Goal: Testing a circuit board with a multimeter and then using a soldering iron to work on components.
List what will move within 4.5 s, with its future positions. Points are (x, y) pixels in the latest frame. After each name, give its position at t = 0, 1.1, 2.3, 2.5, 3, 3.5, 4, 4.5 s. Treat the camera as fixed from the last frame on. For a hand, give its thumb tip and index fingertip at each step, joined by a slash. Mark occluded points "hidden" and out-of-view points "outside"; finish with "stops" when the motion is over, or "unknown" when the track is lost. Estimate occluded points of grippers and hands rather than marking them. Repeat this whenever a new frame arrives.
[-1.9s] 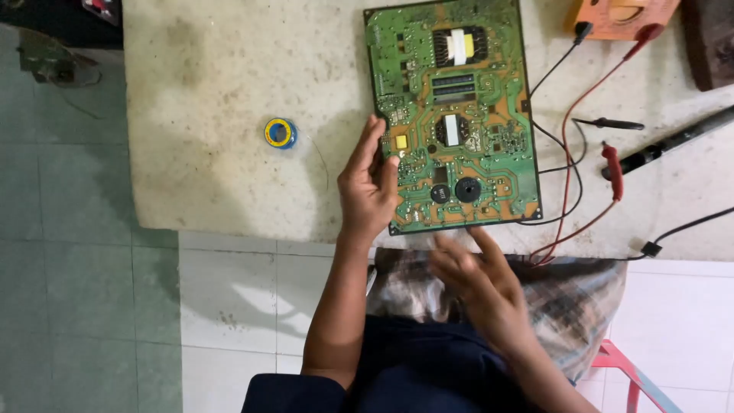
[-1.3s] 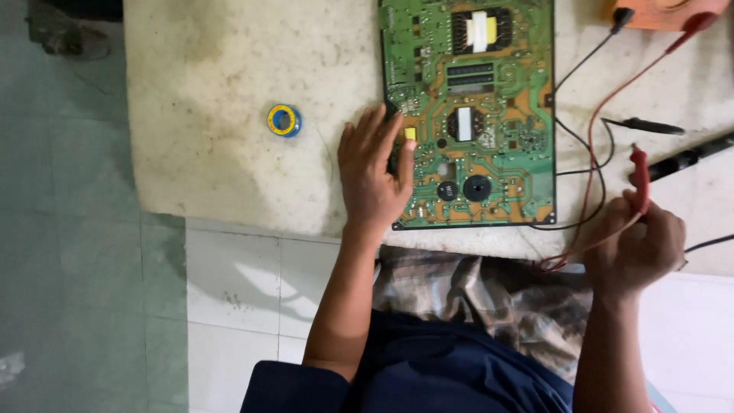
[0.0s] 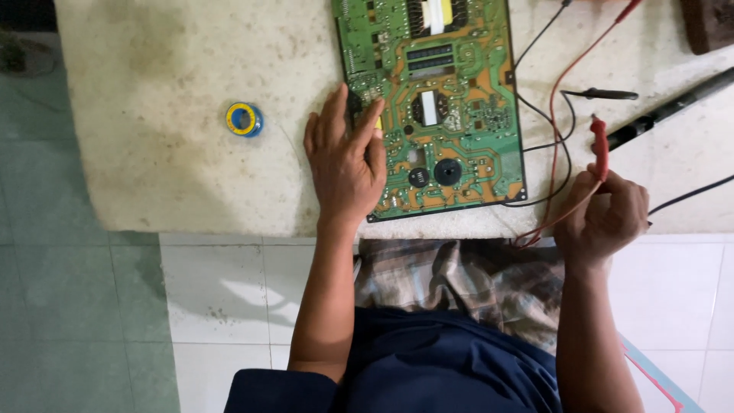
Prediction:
left hand: (377, 131)/(381, 100) (378, 131)/(385, 103) (377, 130)/(383, 130) (375, 131)/(380, 130) (376, 133)/(379, 132) (375, 133)/(378, 131) (380, 134)/(382, 132) (377, 133)/(372, 118)

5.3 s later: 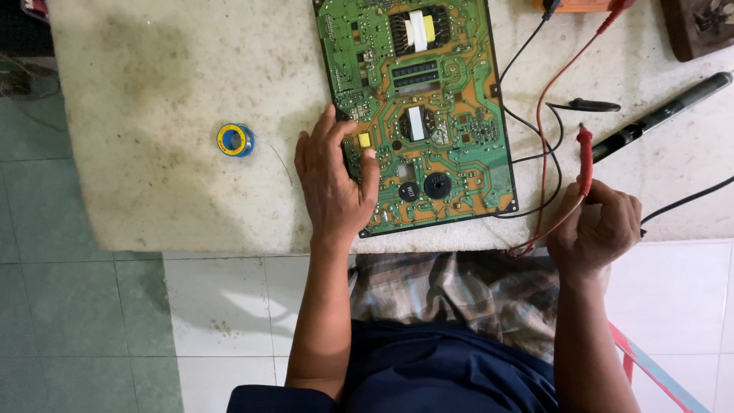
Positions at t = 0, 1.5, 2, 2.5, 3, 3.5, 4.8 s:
red multimeter probe: (586, 159) (586, 159) (586, 159) (586, 159) (586, 159) (586, 159) (521, 301)
black multimeter probe: (594, 106) (594, 106) (594, 106) (594, 106) (594, 106) (594, 106) (492, 258)
left hand: (368, 151)/(356, 128) (371, 149)/(347, 123) (373, 149)/(372, 144) (375, 149)/(370, 142) (374, 149)/(371, 143) (375, 147)/(371, 144) (473, 273)/(472, 237)
right hand: (582, 187)/(581, 190) (582, 188)/(581, 190) (581, 186)/(580, 190) (582, 186)/(580, 191) (581, 185)/(580, 193) (582, 188)/(580, 191) (483, 266)/(498, 250)

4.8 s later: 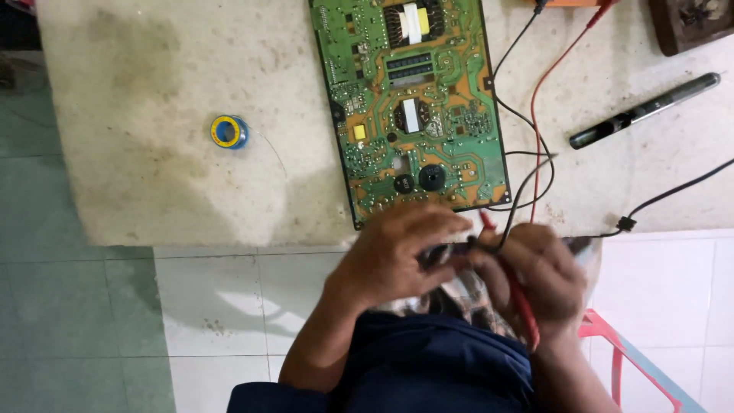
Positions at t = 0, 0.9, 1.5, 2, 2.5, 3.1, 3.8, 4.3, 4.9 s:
red multimeter probe: (515, 289) (555, 323) (584, 347) (514, 194) (500, 195) stops
black multimeter probe: (487, 248) (680, 326) (418, 243) (410, 165) (422, 168) (430, 158) (433, 154) stops
left hand: (469, 263)/(467, 227) (451, 249)/(444, 240) (417, 285)/(413, 282) (409, 194)/(412, 184) (431, 198)/(428, 177) (428, 188)/(437, 172) (423, 187)/(439, 164) stops
right hand: (479, 255)/(493, 240) (730, 334)/(703, 319) (546, 322)/(546, 326) (491, 182)/(507, 181) (480, 186)/(487, 178) (484, 187)/(488, 178) stops

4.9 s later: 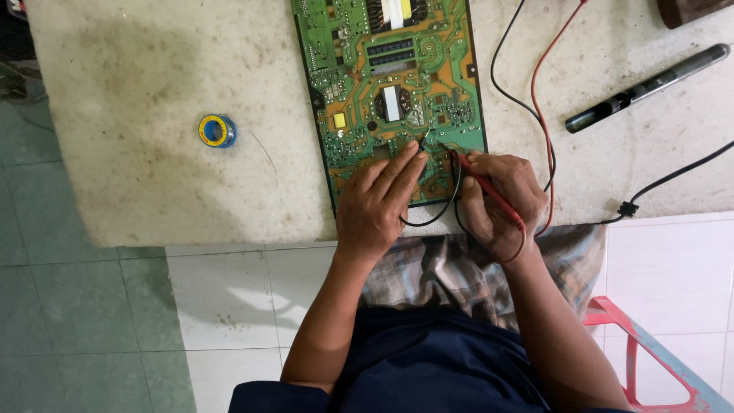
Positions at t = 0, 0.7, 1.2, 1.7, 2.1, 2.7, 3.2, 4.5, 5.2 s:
red multimeter probe: (487, 188) (483, 186) (487, 189) (486, 190) (485, 190) (486, 188) (493, 186) (655, 264) (667, 94)
black multimeter probe: (421, 141) (425, 120) (423, 123) (422, 121) (424, 122) (425, 123) (423, 135) hidden (646, 70)
left hand: (413, 179)/(425, 154) (428, 155)/(425, 125) (425, 154)/(426, 125) (423, 152)/(426, 122) (426, 152)/(429, 126) (423, 152)/(429, 124) (419, 170)/(425, 140) (414, 243)/(407, 215) (369, 201)/(354, 173)
right hand: (467, 182)/(469, 169) (468, 180)/(473, 169) (468, 181)/(471, 170) (467, 179)/(474, 168) (468, 178)/(475, 168) (470, 180)/(473, 167) (483, 180)/(480, 165) (675, 265)/(650, 258) (670, 56)/(675, 38)

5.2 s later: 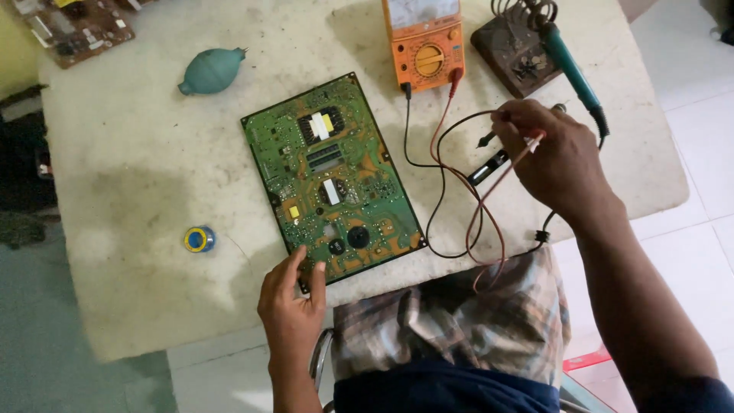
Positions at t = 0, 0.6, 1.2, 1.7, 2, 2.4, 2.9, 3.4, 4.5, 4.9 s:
green circuit board: (330, 180) (330, 180) (337, 179) (305, 80) (286, 75) (294, 75) (261, 68) (270, 69) stops
red multimeter probe: (530, 143) (496, 140) (472, 148) stops
black multimeter probe: (491, 135) (475, 119) (478, 109) stops
teal soldering iron: (568, 67) (568, 67) (568, 67) (568, 67) (475, 73) (399, 78) (388, 89) (388, 89) (391, 100) (417, 3)
left hand: (320, 268)/(304, 249) (317, 269)/(300, 249) (292, 176)/(264, 172) (247, 95)/(223, 77) (234, 84)/(216, 77) (243, 83)/(219, 75) (217, 83)/(188, 71) (228, 84)/(200, 72) (235, 88)/(204, 74) (228, 87)/(202, 79)
right hand: (496, 126)/(495, 114) (481, 113)/(484, 100) (519, 191)/(525, 157) (588, 79)/(580, 84) unknown

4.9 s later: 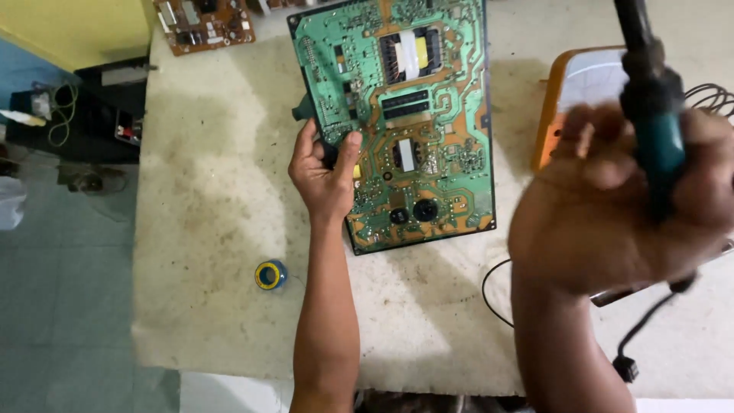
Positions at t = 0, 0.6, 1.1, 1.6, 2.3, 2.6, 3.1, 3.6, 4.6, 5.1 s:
teal soldering iron: (657, 138) (536, 157) (535, 157) (532, 155) (526, 150) (522, 150) (521, 151) (520, 152) (473, 173) (464, 174)
right hand: (700, 176)/(658, 142) (566, 162)/(548, 143) (566, 160)/(544, 143) (560, 158)/(539, 142) (547, 152)/(534, 143) (541, 152)/(530, 143) (540, 152)/(528, 143) (542, 152)/(531, 142) (490, 168)/(479, 160) (480, 171)/(470, 163)

